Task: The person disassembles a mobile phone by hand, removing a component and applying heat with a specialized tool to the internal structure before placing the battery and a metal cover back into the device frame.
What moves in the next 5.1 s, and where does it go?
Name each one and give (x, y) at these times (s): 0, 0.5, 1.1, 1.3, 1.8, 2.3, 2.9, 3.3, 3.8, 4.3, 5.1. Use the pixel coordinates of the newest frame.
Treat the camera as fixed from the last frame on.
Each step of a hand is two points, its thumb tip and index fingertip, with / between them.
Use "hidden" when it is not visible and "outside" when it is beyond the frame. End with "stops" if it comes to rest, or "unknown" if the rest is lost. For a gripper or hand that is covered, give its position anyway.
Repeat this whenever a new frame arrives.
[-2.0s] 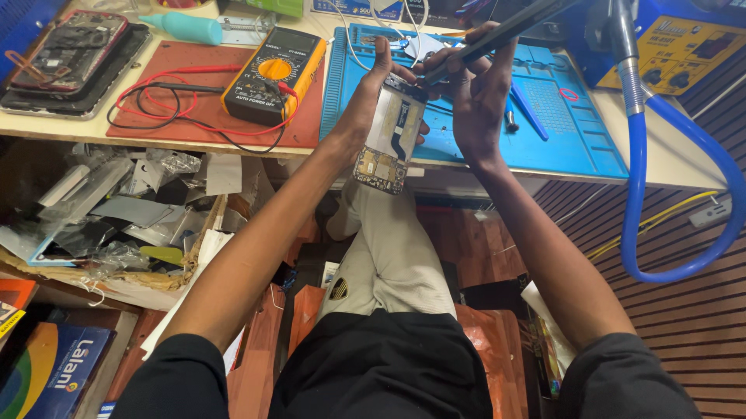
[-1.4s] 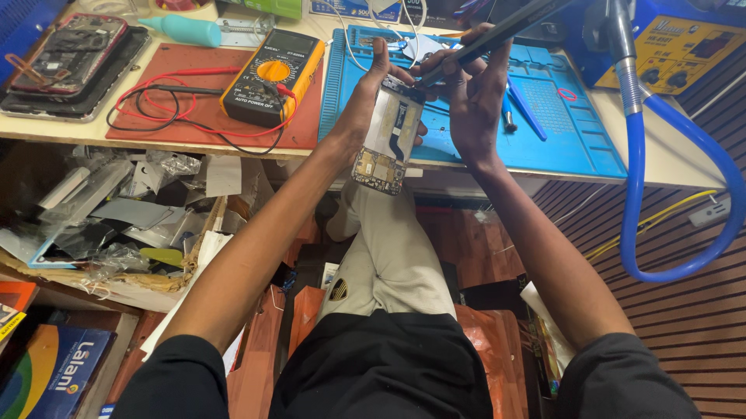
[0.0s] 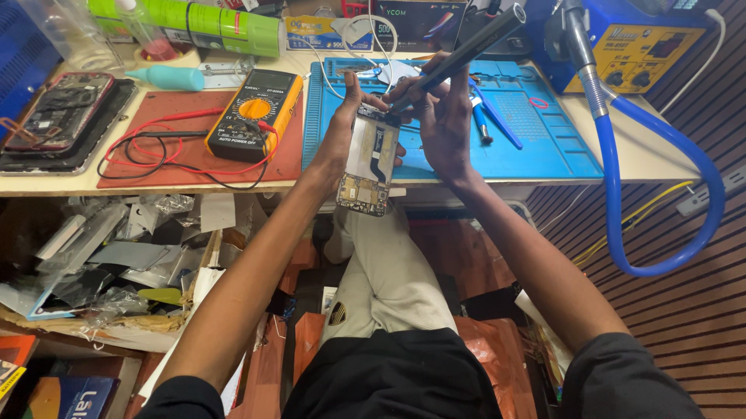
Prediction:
grey electric screwdriver: (455, 62) (452, 65) (459, 78) (452, 79) (447, 80) (448, 79) (448, 80) (447, 81) (449, 84) (447, 80) (457, 82)
left hand: (343, 78)/(382, 110) (344, 79)/(382, 113) (344, 80)/(381, 106) (343, 80)/(380, 107) (349, 81)/(410, 93) (350, 80)/(411, 94) (351, 80)/(410, 95) (352, 80)/(410, 95) (355, 77)/(411, 95) (343, 76)/(410, 94) (347, 83)/(385, 114)
right hand: (413, 84)/(429, 63) (413, 85)/(428, 64) (420, 90)/(434, 74) (411, 91)/(428, 77) (407, 99)/(418, 80) (407, 98)/(420, 82) (405, 99)/(419, 82) (406, 101)/(418, 81) (408, 101)/(421, 80) (402, 97)/(417, 81) (412, 92)/(430, 77)

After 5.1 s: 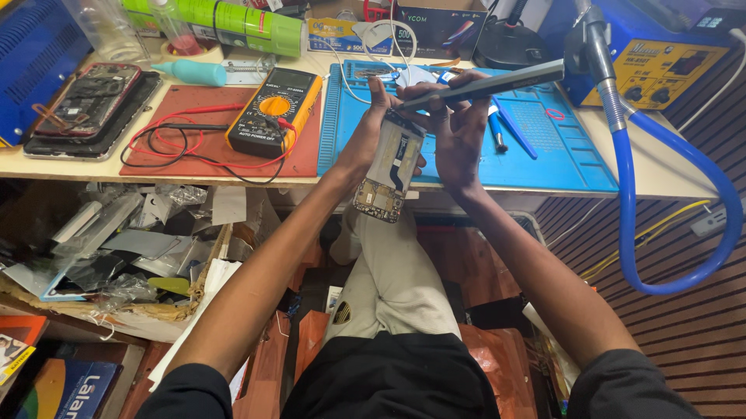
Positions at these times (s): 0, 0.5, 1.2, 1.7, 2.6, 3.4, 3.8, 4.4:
opened smartphone frame: (389, 166) (389, 167) (388, 168) (388, 169) (387, 169) (376, 152) (401, 126) (379, 109)
grey electric screwdriver: (480, 87) (476, 89) (473, 89) (473, 90) (472, 89) (509, 129) (494, 129) (494, 129)
left hand: (369, 83)/(404, 115) (364, 82)/(436, 112) (370, 81)/(434, 107) (371, 84)/(435, 96) (371, 82)/(418, 111) (389, 126)/(404, 116) (361, 73)/(386, 102) (369, 91)/(387, 89)
right hand: (433, 95)/(452, 81) (428, 98)/(449, 81) (427, 99)/(448, 82) (427, 100)/(449, 81) (426, 100)/(448, 80) (481, 95)/(499, 91) (449, 103)/(439, 93) (464, 118)/(472, 110)

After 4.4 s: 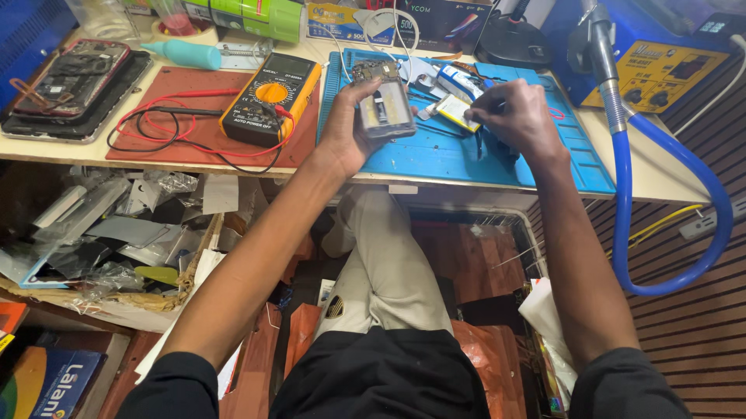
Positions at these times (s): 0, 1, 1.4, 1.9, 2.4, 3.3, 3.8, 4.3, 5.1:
opened smartphone frame: (382, 100) (385, 99) (383, 104) (384, 101) (414, 114) (411, 118) (407, 120) (399, 116) (395, 113)
white phone battery with yellow edges: (458, 112) (438, 83) (392, 107) (388, 108) (416, 127) (411, 131) (407, 136) (401, 130) (398, 125)
left hand: (373, 81)/(392, 80) (351, 67)/(394, 66) (347, 70)/(384, 67) (389, 109)/(374, 76) (417, 119)/(418, 86) (415, 111)/(412, 75) (417, 101)/(406, 74) (406, 96)/(391, 71) (403, 93)/(389, 73)
right hand: (468, 112)/(476, 104) (435, 95)/(459, 74) (391, 125)/(406, 112) (389, 130)/(403, 119) (435, 88)/(436, 72) (442, 102)/(426, 93) (432, 111)/(429, 93) (408, 156)/(422, 79) (412, 142)/(424, 69)

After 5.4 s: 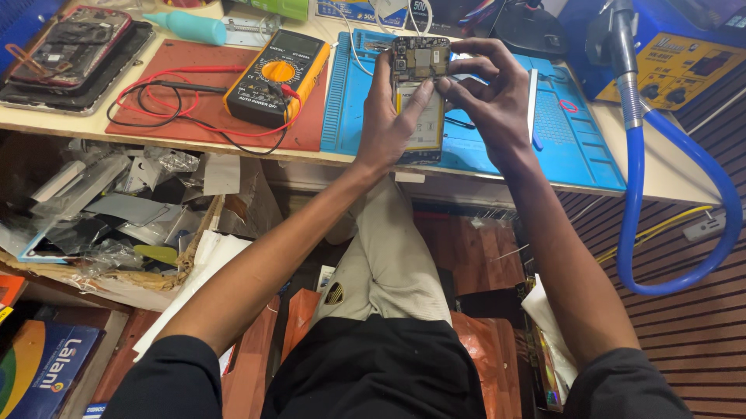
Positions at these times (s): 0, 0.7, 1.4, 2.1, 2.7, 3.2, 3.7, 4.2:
opened smartphone frame: (420, 99) (415, 105) (379, 83) (361, 79) (387, 102) (413, 130) (417, 135) (417, 142)
white phone battery with yellow edges: (420, 116) (419, 123) (380, 92) (362, 88) (386, 111) (408, 142) (411, 152) (412, 158)
small dark metal cover: hidden hidden hidden hidden (463, 62) (444, 87) (452, 73) (435, 94)
left hand: (429, 85)/(411, 52) (425, 84)/(406, 60) (382, 60)/(379, 56) (361, 38)/(371, 43) (373, 39)/(415, 60) (414, 62)/(446, 78) (437, 110)/(451, 83) (445, 108)/(446, 94)
right hand: (438, 86)/(453, 47) (433, 89)/(449, 56) (467, 65)/(468, 49) (400, 126)/(395, 104) (479, 69)/(469, 54) (461, 88)/(461, 52) (478, 62)/(481, 31) (440, 88)/(444, 47)

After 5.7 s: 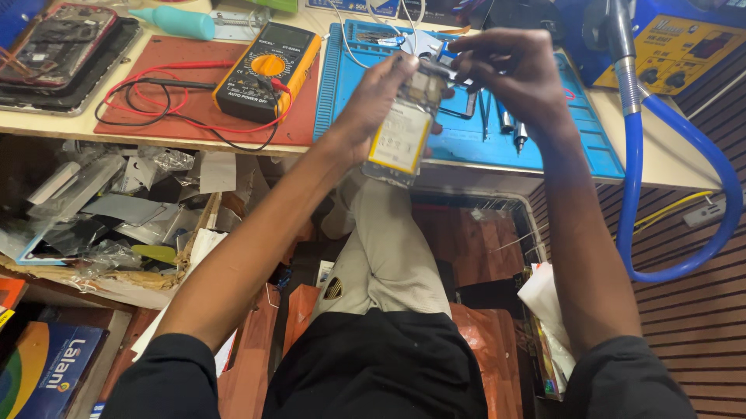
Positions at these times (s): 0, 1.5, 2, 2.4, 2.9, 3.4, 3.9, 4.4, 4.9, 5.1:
grey electric screwdriver: (520, 121) (520, 121) (520, 121) (520, 121) (520, 121) (520, 121) (520, 121) (520, 121) (520, 121) (514, 98)
small dark metal cover: (436, 69) (416, 74) (415, 75) (415, 76) (415, 78) (416, 82) (413, 84) (413, 84) (406, 82) (407, 82)
left hand: (412, 55)/(433, 67) (402, 54)/(429, 67) (403, 53)/(433, 70) (403, 53)/(432, 71) (403, 58)/(431, 76) (410, 61)/(435, 84) (406, 61)/(431, 84) (407, 66)/(434, 89) (417, 90)/(422, 78) (416, 93)/(421, 80)
right hand: (457, 67)/(452, 49) (430, 69)/(435, 61) (423, 74)/(423, 63) (424, 75)/(422, 63) (421, 80)/(419, 65) (426, 85)/(424, 74) (424, 89)/(423, 75) (422, 90)/(422, 78) (508, 94)/(528, 73) (510, 122)/(542, 86)

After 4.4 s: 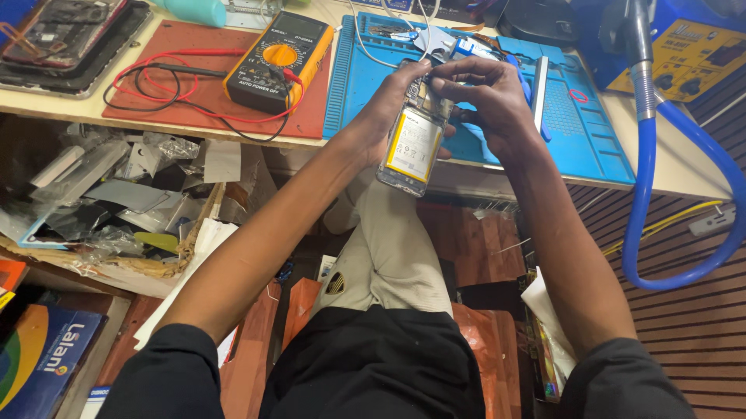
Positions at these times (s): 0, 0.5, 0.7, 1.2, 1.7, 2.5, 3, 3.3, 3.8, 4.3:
grey electric screwdriver: (541, 97) (541, 97) (543, 100) (512, 49) (505, 27) (594, 14) (585, 17) (584, 16) (574, 15) (569, 14)
left hand: (424, 61)/(450, 86) (432, 86)/(438, 75) (432, 90)/(436, 76) (435, 88)/(437, 76) (438, 87)/(440, 78) (446, 91)/(447, 78) (449, 92)/(445, 79) (448, 91)/(444, 80) (450, 90)/(442, 82) (448, 85)/(442, 79)
right hand: (438, 87)/(438, 74) (524, 94)/(544, 73) (524, 123)/(557, 87) (507, 53)/(499, 35) (485, 49)/(475, 20) (510, 39)/(518, 24) (493, 48)/(513, 29) (490, 48)/(510, 29) (473, 53)/(500, 27) (472, 55)/(501, 23)

